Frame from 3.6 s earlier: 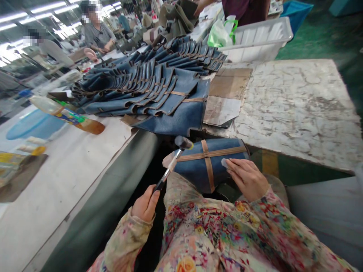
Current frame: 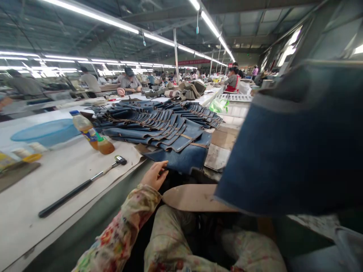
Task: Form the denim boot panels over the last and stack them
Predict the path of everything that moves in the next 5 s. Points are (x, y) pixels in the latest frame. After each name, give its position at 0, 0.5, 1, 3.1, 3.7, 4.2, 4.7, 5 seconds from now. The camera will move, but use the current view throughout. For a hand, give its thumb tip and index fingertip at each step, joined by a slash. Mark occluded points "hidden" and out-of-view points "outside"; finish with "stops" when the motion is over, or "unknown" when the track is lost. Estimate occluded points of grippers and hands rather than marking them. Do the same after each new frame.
denim boot panel with tan seams: (183, 157) (185, 158) (200, 142) (180, 194) (170, 192) (168, 170) (165, 170) (152, 168)
denim boot panel with tan seams: (187, 135) (187, 135) (187, 135) (178, 143) (178, 148) stops
small metal seam tool: hidden hidden (298, 214) hidden (219, 174) (215, 165) (208, 167) (201, 164)
left hand: (166, 172)/(168, 163) (173, 166)/(178, 156) (198, 145)/(195, 146) (146, 233)/(166, 208) (152, 201)/(165, 190) (153, 167)/(158, 160) (147, 170)/(153, 162) (123, 167)/(122, 162)

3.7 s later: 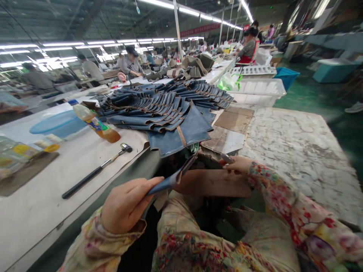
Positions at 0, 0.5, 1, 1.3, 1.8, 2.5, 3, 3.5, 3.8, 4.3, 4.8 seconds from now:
denim boot panel with tan seams: (171, 181) (170, 157) (167, 158) (152, 156) (182, 151) (214, 197) (222, 195) (220, 191) (215, 186) (208, 182) (209, 182)
small metal seam tool: (227, 159) (223, 150) (215, 153) (207, 149) (226, 116) (261, 187) (257, 200) (257, 201) (258, 201) (268, 183) (244, 179)
left hand: (151, 192)/(164, 180) (143, 159)/(149, 150) (138, 161)/(144, 152) (111, 158)/(112, 153) (141, 177)/(141, 175) (167, 182)/(168, 178) (225, 185)/(230, 177) (227, 189)/(230, 181) (236, 189)/(235, 180) (251, 188)/(249, 179) (239, 187)/(239, 178)
right hand: (223, 168)/(220, 163) (212, 157)/(214, 156) (208, 164)/(209, 160) (202, 159)/(203, 156) (221, 128)/(216, 129) (253, 190)/(251, 187) (258, 204)/(251, 193) (258, 204)/(251, 195) (258, 203)/(251, 194) (270, 188)/(266, 176) (247, 184)/(243, 176)

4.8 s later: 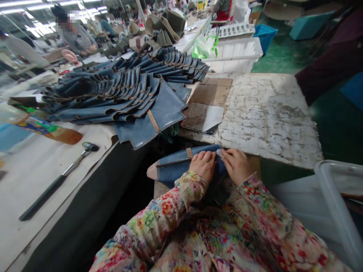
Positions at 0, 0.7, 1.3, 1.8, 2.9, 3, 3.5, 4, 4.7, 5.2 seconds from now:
black-handled hammer: (61, 178) (61, 178) (61, 178) (61, 178) (61, 178) (61, 178) (61, 178) (61, 178) (61, 178) (77, 173)
denim boot panel with tan seams: (187, 164) (192, 174) (191, 176) (192, 174) (191, 176) (191, 176) (190, 171) (191, 172) (188, 176) (191, 175)
small metal seam tool: (220, 153) (194, 159) (194, 161) (193, 161) (185, 162) (183, 163) (165, 166) (159, 168) (190, 166) (202, 167)
left hand: (216, 162)/(215, 153) (189, 170)/(191, 160) (187, 177)/(187, 165) (189, 170)/(191, 163) (182, 173)/(183, 164) (180, 174)/(182, 164) (161, 178)/(164, 169) (157, 178)/(158, 169) (85, 182)/(81, 177) (74, 188)/(73, 197)
right hand: (222, 157)/(219, 151) (197, 163)/(194, 156) (197, 165)/(192, 160) (196, 165)/(192, 161) (189, 166)/(184, 163) (187, 166)/(182, 164) (168, 170)/(165, 169) (161, 172)/(159, 171) (196, 173)/(191, 166) (205, 174)/(200, 167)

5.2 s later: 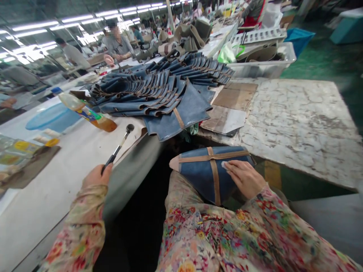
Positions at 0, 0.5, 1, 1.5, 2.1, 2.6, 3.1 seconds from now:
black-handled hammer: (115, 153) (186, 169) (195, 179) (191, 171) (221, 159) (211, 165) (103, 153)
small metal seam tool: (225, 164) (227, 165) (228, 167) (229, 166) (230, 166) (229, 168) (252, 153)
left hand: (114, 164)/(111, 172) (178, 184)/(177, 189) (180, 189)/(179, 191) (182, 185)/(182, 189) (207, 171)/(202, 173) (199, 177)/(194, 179) (103, 167)/(100, 166)
right hand: (228, 171)/(223, 164) (233, 173)/(226, 165) (234, 174)/(227, 165) (235, 175)/(228, 166) (236, 175)/(229, 166) (234, 177)/(229, 167) (248, 161)/(248, 151)

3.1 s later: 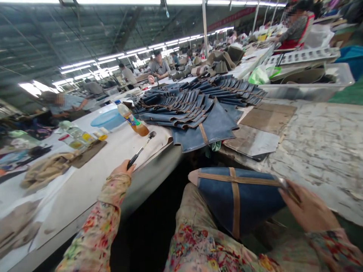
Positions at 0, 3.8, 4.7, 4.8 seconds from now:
denim boot panel with tan seams: (204, 129) (217, 117) (244, 195) (246, 196)
small metal seam tool: (286, 187) hidden (294, 175) (282, 178)
left hand: (136, 165)/(133, 164) (161, 145)/(160, 140) (211, 171)/(214, 165) (226, 174)/(230, 167)

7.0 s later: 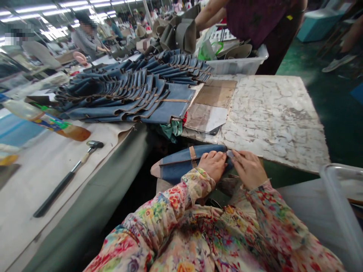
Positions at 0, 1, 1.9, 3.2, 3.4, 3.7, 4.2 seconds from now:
denim boot panel with tan seams: (190, 164) (194, 170) (194, 171) (194, 170) (193, 171) (192, 171) (194, 168)
small metal seam tool: (230, 154) (196, 159) (196, 161) (197, 150) (197, 148) (185, 163) (165, 166)
left hand: (227, 164)/(226, 155) (192, 170)/(194, 161) (192, 167)/(192, 164) (188, 173)/(189, 163) (187, 172)/(188, 163) (182, 172)/(183, 163) (162, 176)/(164, 167)
right hand: (234, 159)/(231, 150) (200, 164)/(197, 158) (199, 164)/(194, 162) unknown

